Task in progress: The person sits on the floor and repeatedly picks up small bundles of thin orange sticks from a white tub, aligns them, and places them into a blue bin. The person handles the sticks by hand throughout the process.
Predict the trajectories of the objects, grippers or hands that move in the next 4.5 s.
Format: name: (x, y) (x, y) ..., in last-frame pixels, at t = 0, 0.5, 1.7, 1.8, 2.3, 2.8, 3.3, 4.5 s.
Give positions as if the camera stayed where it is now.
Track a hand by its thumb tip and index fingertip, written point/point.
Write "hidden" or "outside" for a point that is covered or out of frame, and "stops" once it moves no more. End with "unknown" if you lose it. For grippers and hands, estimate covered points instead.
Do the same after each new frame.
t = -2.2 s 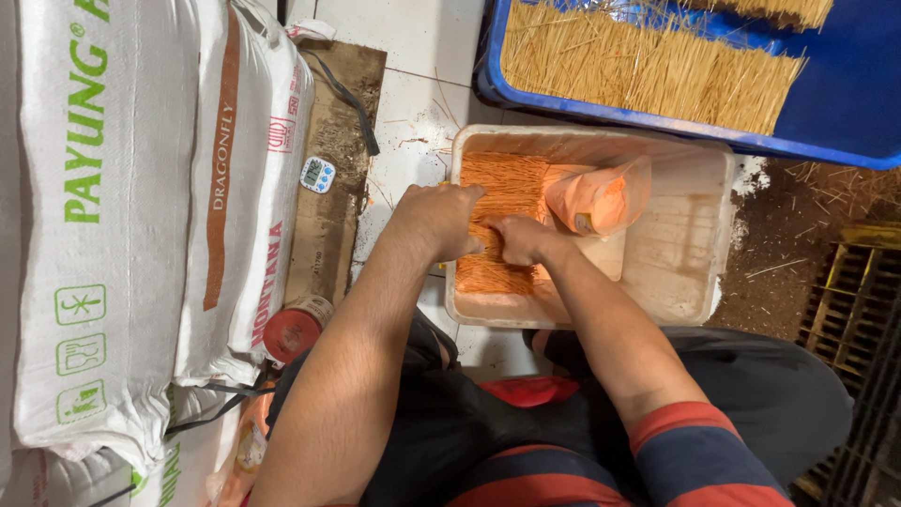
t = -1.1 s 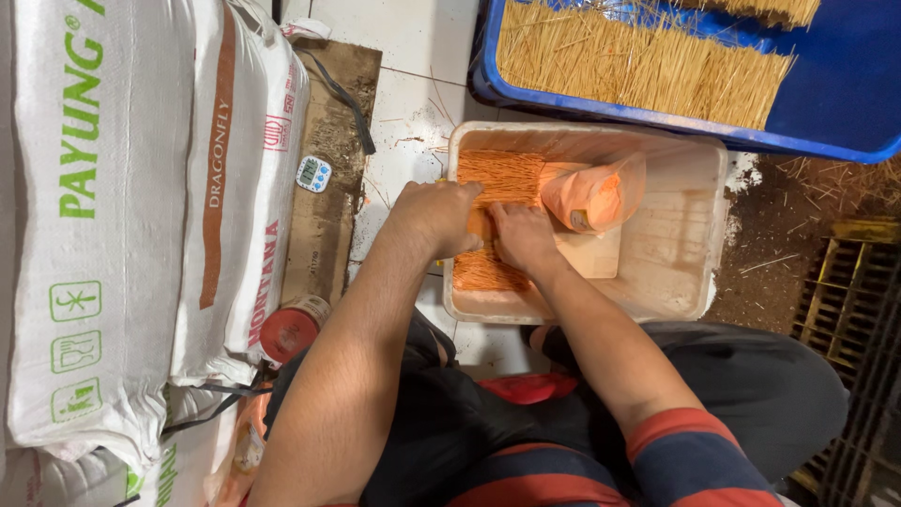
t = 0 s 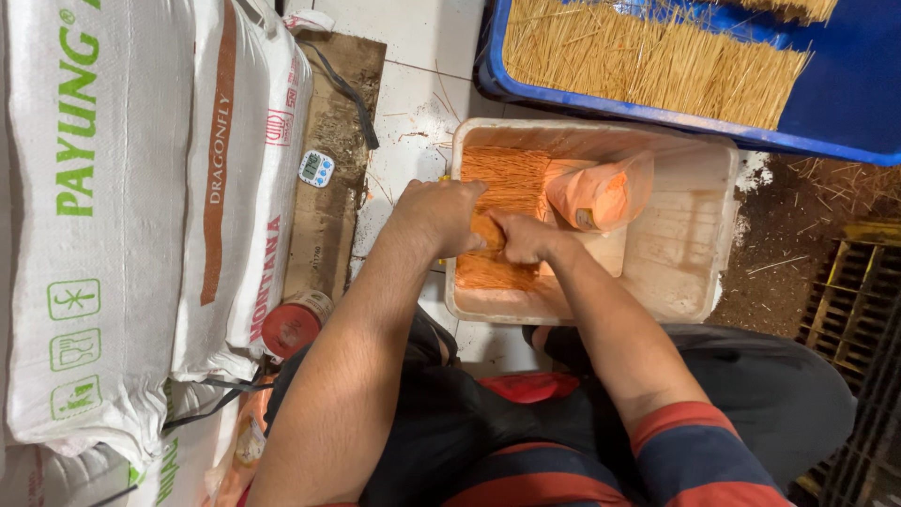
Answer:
right hand: (503, 260)/(484, 218) (507, 238)/(490, 210) (490, 249)/(486, 235) (498, 233)/(496, 223) (559, 204)/(551, 207) (544, 215)/(528, 237) (540, 230)/(542, 232) (504, 258)/(493, 246)

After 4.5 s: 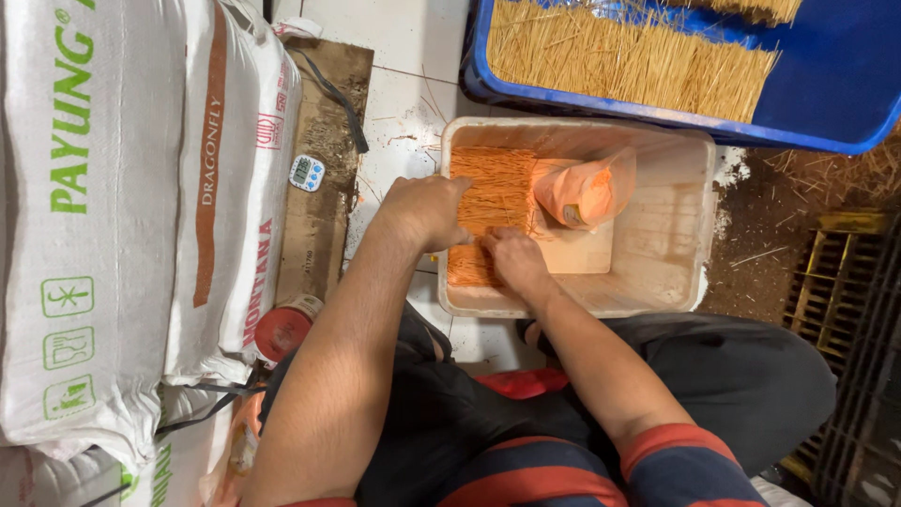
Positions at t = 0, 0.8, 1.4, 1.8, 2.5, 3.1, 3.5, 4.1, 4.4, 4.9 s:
right hand: (494, 253)/(483, 241) (490, 230)/(485, 215) (498, 215)/(489, 206) (491, 197)/(490, 188) (489, 193)/(489, 178) (490, 201)/(486, 177) (487, 205)/(482, 174) (493, 235)/(479, 191) (504, 185)/(490, 161) (502, 184)/(495, 171)

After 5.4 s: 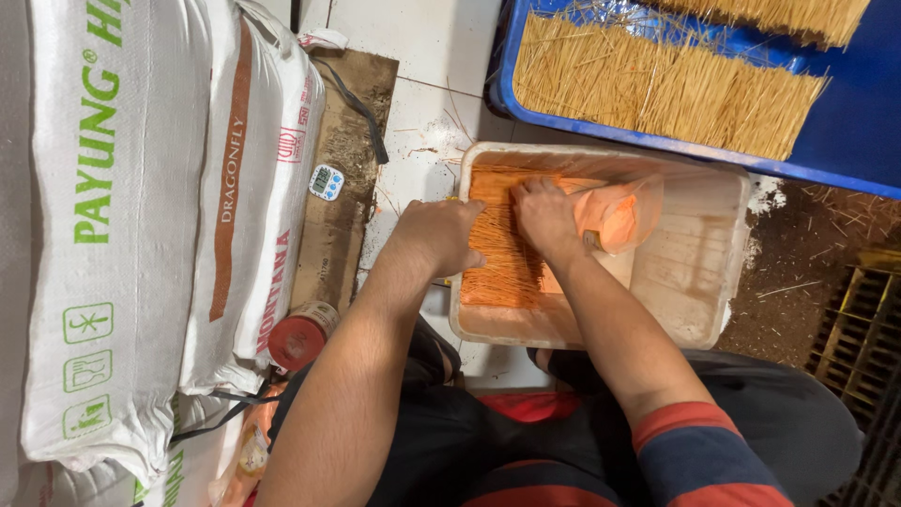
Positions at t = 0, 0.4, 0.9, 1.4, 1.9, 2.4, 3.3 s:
left hand: (483, 266)/(477, 205) (482, 266)/(478, 205) (481, 265)/(476, 207) (479, 263)/(475, 203) (482, 265)/(482, 201) (481, 271)/(484, 206) (488, 295)/(496, 236)
right hand: (517, 204)/(518, 184) (518, 203)/(513, 180) (510, 199)/(510, 191) (489, 211)/(487, 184) (566, 170)/(552, 177) (562, 220)/(545, 218) (554, 237)/(548, 234)

